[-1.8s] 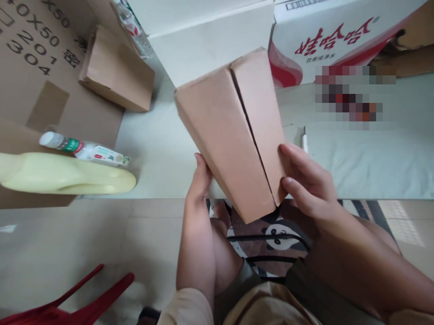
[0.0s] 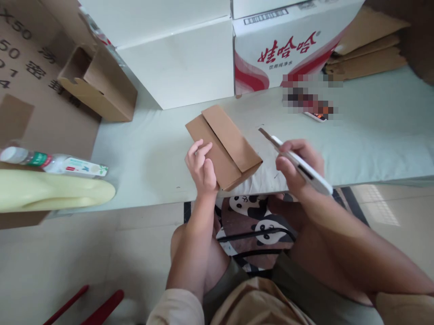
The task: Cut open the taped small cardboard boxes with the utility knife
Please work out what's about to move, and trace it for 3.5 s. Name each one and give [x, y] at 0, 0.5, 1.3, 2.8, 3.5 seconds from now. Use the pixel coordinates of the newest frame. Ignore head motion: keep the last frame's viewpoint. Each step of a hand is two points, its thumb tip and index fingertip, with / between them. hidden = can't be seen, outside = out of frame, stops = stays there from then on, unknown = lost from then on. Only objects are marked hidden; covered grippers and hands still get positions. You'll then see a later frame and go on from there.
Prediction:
white utility knife: [298, 162] [276, 199] hidden [266, 200] [272, 156]
left hand: [206, 159]/[211, 145] [213, 158]/[217, 143] [209, 158]/[212, 145] [212, 161]/[214, 146] [201, 166]/[200, 152]
right hand: [276, 161]/[277, 155] [263, 188]/[258, 188] unknown

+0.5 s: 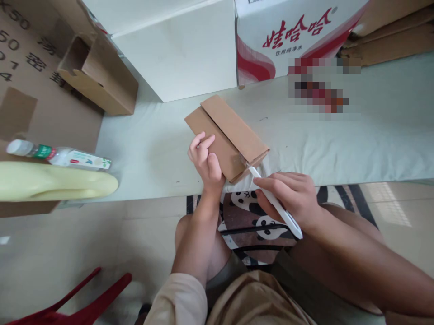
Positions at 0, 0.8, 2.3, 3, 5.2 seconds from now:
small brown cardboard box: [227, 139] [224, 139] [224, 139] [217, 144] [215, 150]
white utility knife: [273, 199] hidden [261, 201] [275, 152] hidden
left hand: [210, 153]/[215, 137] [206, 153]/[210, 139] [208, 156]/[212, 141] [197, 162]/[198, 147] unknown

